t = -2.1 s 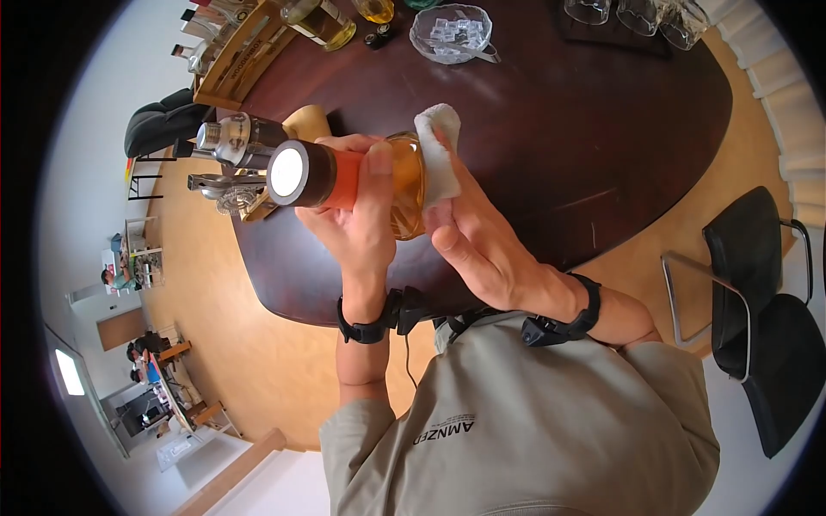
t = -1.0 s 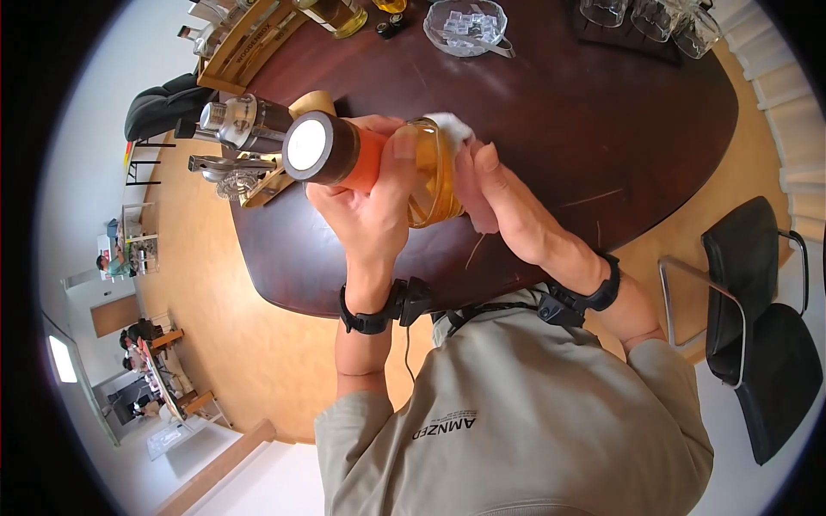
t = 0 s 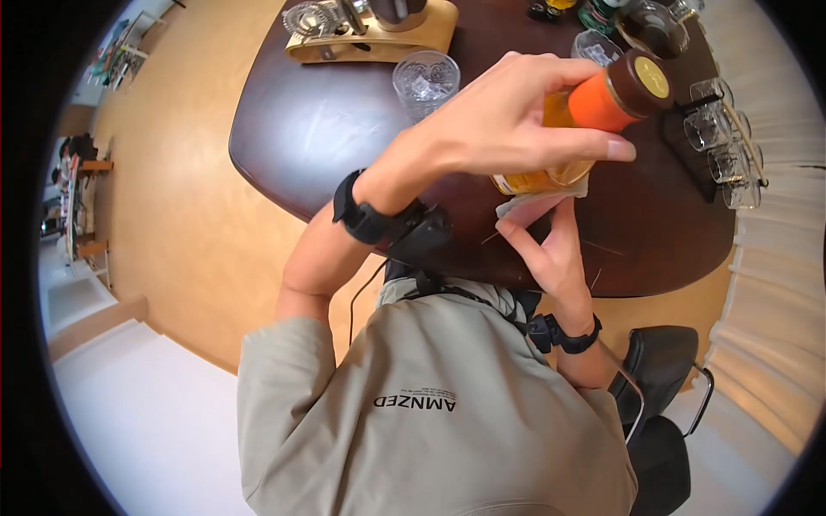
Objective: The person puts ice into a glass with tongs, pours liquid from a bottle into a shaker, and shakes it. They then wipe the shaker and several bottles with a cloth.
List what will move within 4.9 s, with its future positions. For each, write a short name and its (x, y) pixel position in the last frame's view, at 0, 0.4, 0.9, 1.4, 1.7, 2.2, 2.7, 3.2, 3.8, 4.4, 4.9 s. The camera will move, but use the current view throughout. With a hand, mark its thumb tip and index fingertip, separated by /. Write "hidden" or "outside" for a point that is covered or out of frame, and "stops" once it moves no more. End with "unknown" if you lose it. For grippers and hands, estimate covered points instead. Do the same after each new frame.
whisky bottle with orange neck: (549, 142) (555, 139) (579, 149) (538, 119) (509, 114) (516, 124) (498, 121) (505, 116) (545, 122) (563, 129) (549, 118)
pink and grey cloth: (542, 200) (555, 205) (538, 198) (570, 196) (570, 229) (595, 241) (594, 244) (617, 205) (556, 176) (563, 164) (556, 155)
left hand: (608, 158)/(609, 115) (641, 155)/(598, 75) (644, 139)/(610, 107) outside/(507, 12) outside outside outside/(395, 4) outside/(439, 0) (582, 61)/(554, 53) (614, 98)/(584, 87) (604, 63)/(561, 62)
right hand: (498, 225)/(526, 199) (512, 240)/(544, 194) (525, 209)/(549, 180) (588, 203)/(569, 177) (587, 213)/(552, 183) (604, 222)/(552, 179) (603, 226)/(552, 182) (605, 216)/(602, 180) (543, 194)/(589, 149) (547, 170)/(564, 138) (528, 167)/(552, 136)

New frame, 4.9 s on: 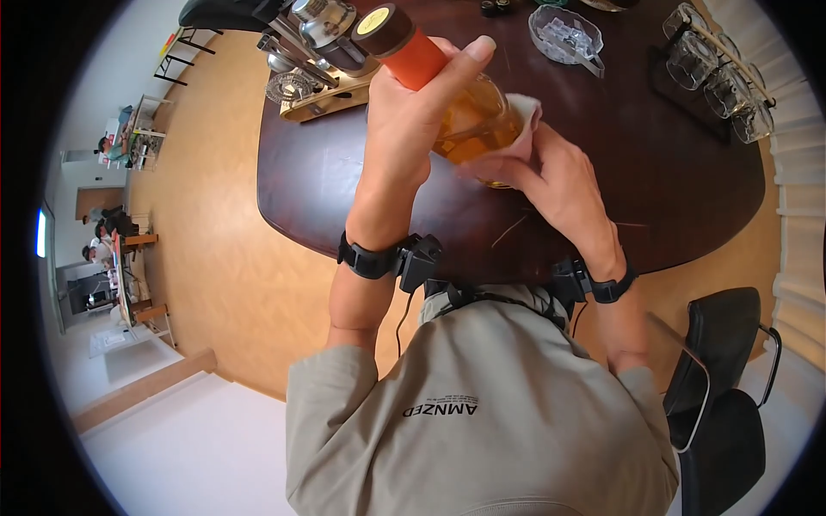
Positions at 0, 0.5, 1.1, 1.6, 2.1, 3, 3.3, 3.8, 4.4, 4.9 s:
whisky bottle with orange neck: (465, 114) (508, 123) (491, 114) (479, 117) (476, 118) (487, 113) (483, 110) (496, 99) (514, 108) (513, 109)
pink and grey cloth: (516, 142) (536, 159) (556, 150) (524, 173) (512, 181) (520, 179) (543, 149) (541, 160) (545, 149) (544, 157)
left hand: (488, 42)/(460, 59) (508, 59)/(511, 44) (572, 92)/(487, 49) (551, 92)/(506, 71) (544, 86)/(519, 74) (548, 86)/(521, 71) (548, 83)/(519, 69) (543, 75)/(524, 67) (527, 52)/(527, 64) (527, 49)/(522, 64)
right hand: (489, 162)/(511, 125) (511, 167)/(524, 135) (541, 164)/(542, 156) (548, 157)/(514, 185) (495, 179)/(503, 174) (493, 197)/(514, 166) (492, 191)/(523, 157) (492, 201)/(518, 163) (491, 211)/(527, 171) (500, 207)/(530, 178)

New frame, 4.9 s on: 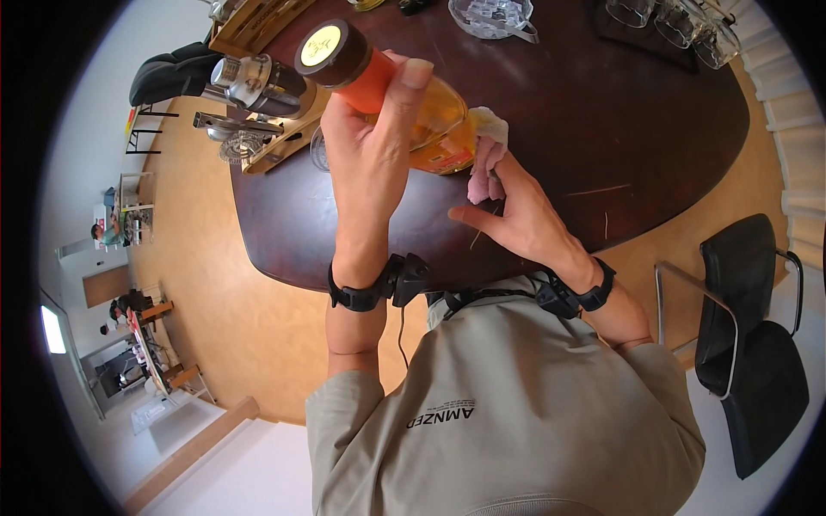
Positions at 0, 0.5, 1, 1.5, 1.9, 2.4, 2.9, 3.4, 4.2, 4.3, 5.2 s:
whisky bottle with orange neck: (421, 123) (413, 120) (412, 125) (409, 127) (408, 126) (404, 123) (390, 121) (388, 127) (398, 127) (398, 126) (390, 125)
pink and grey cloth: (488, 151) (478, 129) (477, 138) (481, 140) (482, 158) (485, 161) (479, 176) hidden hidden hidden (483, 176)
left hand: (407, 58)/(421, 69) (406, 57)/(427, 69) (429, 74)/(413, 67) (431, 74)/(413, 73) (435, 76)/(415, 80) (439, 92)/(403, 75) (430, 90)/(398, 75) (433, 91)/(392, 76) (439, 101)/(393, 83) (438, 99)/(394, 83) (437, 97)/(386, 82)
right hand: (456, 215)/(477, 177) (437, 227)/(463, 116) (438, 223)/(467, 119) (436, 213)/(467, 176) (442, 211)/(463, 139) (447, 207)/(464, 146) (454, 203)/(461, 147) (453, 191)/(451, 152) (431, 169)/(433, 122) (417, 160)/(424, 120) (456, 204)/(458, 142)

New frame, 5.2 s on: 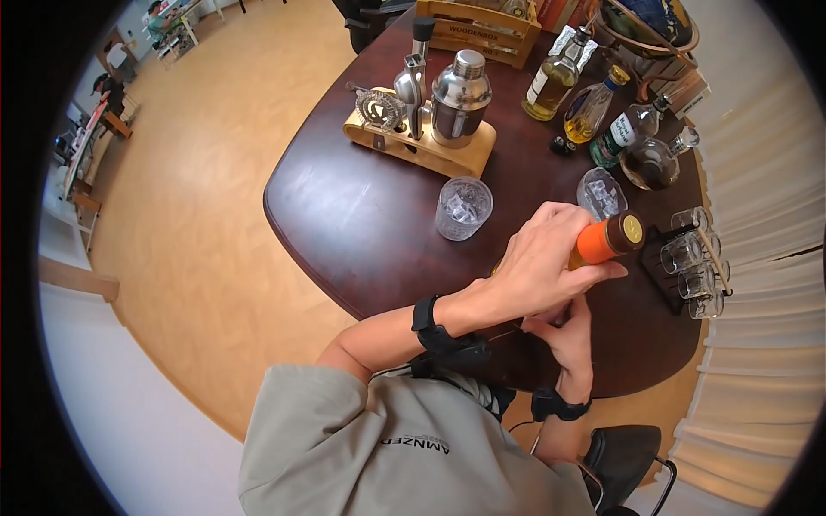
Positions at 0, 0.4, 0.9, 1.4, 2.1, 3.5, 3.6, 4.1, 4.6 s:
whisky bottle with orange neck: (568, 258) (566, 259) (567, 263) (574, 268) (574, 270) (576, 269) (576, 268) (586, 274) (572, 266)
pink and grey cloth: (552, 313) (560, 311) (570, 308) (580, 304) (565, 292) (543, 305) (546, 308) (564, 313) (558, 313)
left hand: (612, 276)/(587, 235) (609, 275)/(588, 234) (613, 275)/(594, 235) (611, 277)/(598, 238) (602, 266)/(592, 242) (609, 272)/(591, 246) (608, 271)/(593, 245) (604, 288)/(600, 222) (578, 304)/(580, 220)
right hand: (525, 318)/(549, 281) (516, 292)/(532, 260) (521, 300)/(544, 266) (532, 326)/(562, 312) (519, 308)/(550, 266) (518, 325)/(537, 309) (535, 317)/(548, 312) (557, 320)/(561, 321) (555, 322)/(558, 322)

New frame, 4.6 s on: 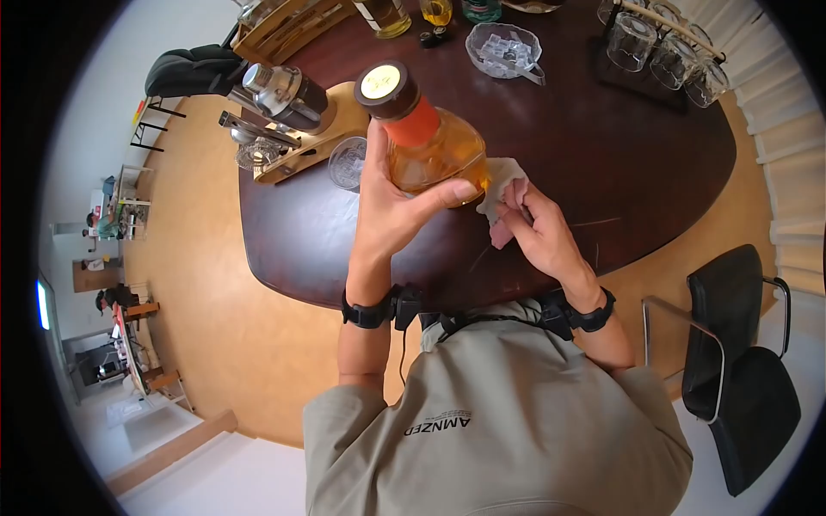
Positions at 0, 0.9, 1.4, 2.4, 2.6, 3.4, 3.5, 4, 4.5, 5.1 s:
whisky bottle with orange neck: (436, 151) (434, 160) (434, 161) (437, 156) (436, 158) (371, 148) (369, 146) (349, 149) (357, 157) (351, 162)
pink and grey cloth: (505, 197) (488, 176) (489, 169) (521, 200) (526, 208) (497, 231) (489, 241) (493, 248) (504, 223) (490, 252)
left hand: (473, 184)/(413, 101) (400, 176)/(393, 115) (415, 168)/(396, 113) (477, 191)/(403, 106) (470, 181)/(421, 118) (309, 137)/(336, 89) (300, 136)/(326, 93) (256, 145)/(288, 94) (261, 159)/(302, 98) (249, 169)/(292, 108)
right hand: (509, 209)/(509, 208) (492, 187)/(500, 157) (495, 175)/(509, 149) (521, 189)/(542, 141) (530, 199)/(548, 154) (525, 185)/(484, 176) (513, 200)/(473, 196) (522, 213)/(484, 201) (533, 184)/(505, 171) (517, 208)/(490, 198)

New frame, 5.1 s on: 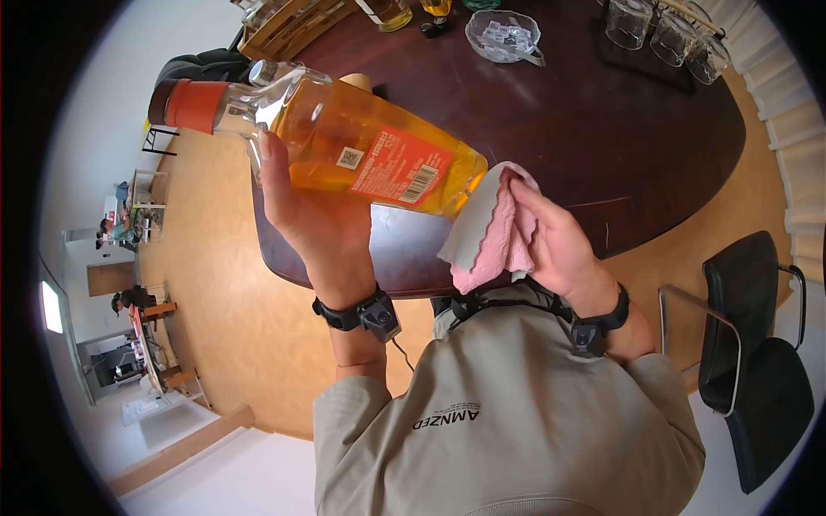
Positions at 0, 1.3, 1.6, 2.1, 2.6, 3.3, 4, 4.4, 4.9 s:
whisky bottle with orange neck: (346, 138) (358, 162) (379, 170) (409, 154) (414, 148) (409, 136) (415, 135) (411, 136) (406, 136)
pink and grey cloth: (492, 227) (481, 191) (485, 189) (490, 149) (488, 142) (464, 131) (472, 140) (469, 135) (445, 147)
left hand: (248, 146)/(290, 92) (314, 184)/(344, 108) (380, 204)/(377, 110) (423, 180)/(380, 112) (438, 169)/(400, 114) (447, 173)/(390, 99) (446, 172)/(395, 106) stops
right hand: (518, 182)/(490, 173) (479, 195)/(455, 160) (484, 187)/(454, 151) (488, 134)/(481, 140) (486, 138)/(477, 142) (454, 140)/(430, 101) (468, 151)/(443, 113) (463, 159)/(443, 114) (447, 155)/(418, 82)

